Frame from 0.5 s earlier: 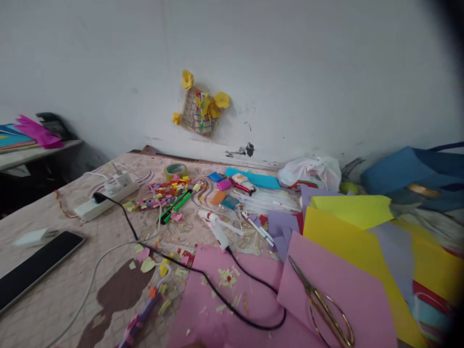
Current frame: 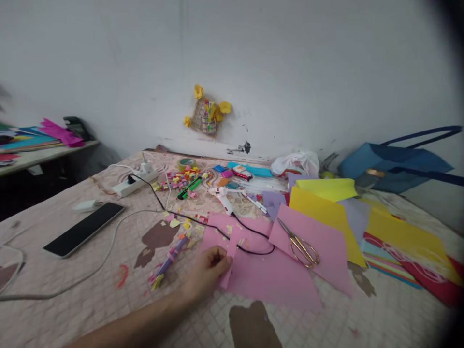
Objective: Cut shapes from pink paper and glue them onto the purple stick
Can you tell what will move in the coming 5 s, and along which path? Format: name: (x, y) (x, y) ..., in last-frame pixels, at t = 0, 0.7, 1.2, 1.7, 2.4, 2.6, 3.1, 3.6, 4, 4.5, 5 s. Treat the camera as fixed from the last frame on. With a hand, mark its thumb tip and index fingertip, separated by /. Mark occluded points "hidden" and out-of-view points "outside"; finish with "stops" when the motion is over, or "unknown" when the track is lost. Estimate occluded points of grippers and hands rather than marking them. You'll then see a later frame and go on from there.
pink paper strip: (231, 255) (240, 261) (235, 246) (234, 243) (229, 240) (227, 237) (227, 238) (232, 243) (234, 245) (219, 221) (216, 220)
gold-handled scissors: (297, 243) (297, 243) (297, 243) (297, 243) (297, 243) (293, 239) (296, 240) (250, 258) (255, 255) (243, 270) (242, 273)
left hand: (232, 258)/(224, 266) (238, 267)/(232, 273) (232, 244)/(229, 249) (236, 242)/(230, 235) (240, 253)/(236, 256) (238, 249)/(231, 251) (236, 249)/(232, 253) (241, 258)/(234, 260) (241, 258)/(234, 261) (227, 236)/(220, 240) (224, 233)/(218, 237)

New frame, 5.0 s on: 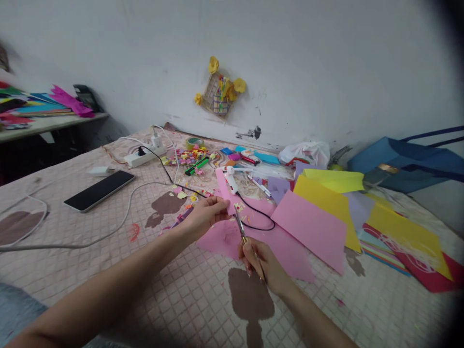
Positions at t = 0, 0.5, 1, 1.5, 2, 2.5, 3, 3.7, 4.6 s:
pink paper strip: (225, 191) (226, 195) (226, 194) (226, 194) (226, 194) (228, 196) (229, 197) (232, 201) (235, 205)
left hand: (231, 203)/(225, 207) (232, 204)/(226, 209) (232, 206)/(226, 209) (233, 205)/(226, 209) (234, 206)/(227, 210) (235, 208)/(228, 212) (236, 209)/(229, 213) (239, 213)/(231, 217) (243, 219)/(236, 224)

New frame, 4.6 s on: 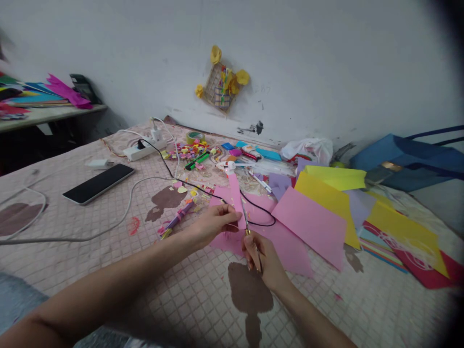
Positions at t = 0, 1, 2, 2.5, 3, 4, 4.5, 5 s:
pink paper strip: (236, 200) (239, 204) (240, 210) (240, 213) (240, 214) (243, 220) (244, 223) (245, 227)
left hand: (244, 214)/(236, 219) (245, 218)/(237, 223) (239, 205)/(236, 211) (239, 207)/(232, 213) (240, 207)/(233, 213) (243, 215)/(237, 219) (243, 216)/(238, 221) (246, 221)/(240, 226)

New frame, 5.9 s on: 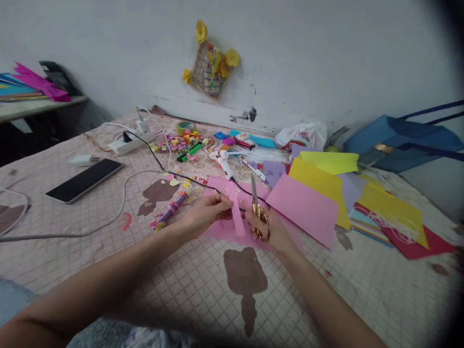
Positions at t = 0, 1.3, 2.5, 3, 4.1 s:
pink paper strip: (237, 215) (235, 213) (247, 218) (245, 217) (241, 207)
gold-handled scissors: (256, 208) (253, 211) (266, 207) (260, 214) (260, 209)
left hand: (235, 203)/(229, 208) (236, 204)/(229, 205) (241, 220)/(244, 221) (241, 216)/(241, 219) (230, 211)/(224, 219)

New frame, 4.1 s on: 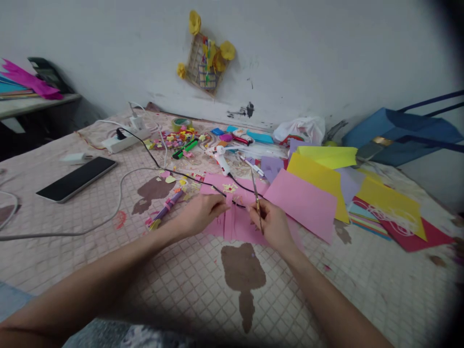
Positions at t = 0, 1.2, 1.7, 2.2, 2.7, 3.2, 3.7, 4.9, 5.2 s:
pink paper strip: (238, 202) (239, 199) (242, 202) (244, 213) (241, 213) stops
left hand: (226, 207)/(221, 215) (232, 205)/(229, 194) (232, 198)/(232, 200) (240, 222)/(243, 223) (242, 222)/(234, 220) (241, 220)/(233, 220) (243, 216)/(239, 223) stops

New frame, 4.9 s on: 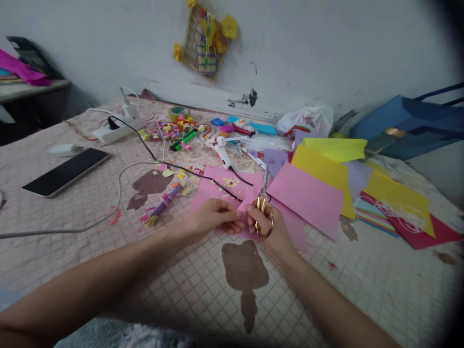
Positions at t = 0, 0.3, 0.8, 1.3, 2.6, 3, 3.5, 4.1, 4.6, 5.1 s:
pink paper strip: (243, 207) (242, 207) (242, 209) (238, 202) (231, 194) (231, 195) (230, 195) (230, 200) (242, 219) (238, 214)
gold-handled scissors: (262, 199) (262, 200) (263, 200) (260, 202) (251, 215) (251, 216) (251, 216) (255, 213) (260, 203) (262, 202)
left hand: (245, 214)/(243, 222) (245, 215)/(242, 222) (247, 217)/(243, 225) (240, 201)/(235, 209) (232, 195)/(229, 199) (232, 195)/(228, 199) (233, 196)/(227, 198) (234, 202)/(226, 205) (244, 215)/(243, 218) (243, 217)/(242, 213)
right hand: (247, 206)/(253, 217) (247, 205)/(252, 216) (246, 207)/(253, 220) (256, 202)/(248, 216) (246, 220)/(251, 238) (245, 221)/(250, 238) (245, 222)/(253, 239) (244, 218)/(252, 231) (245, 215)/(252, 224) (247, 212)/(251, 223)

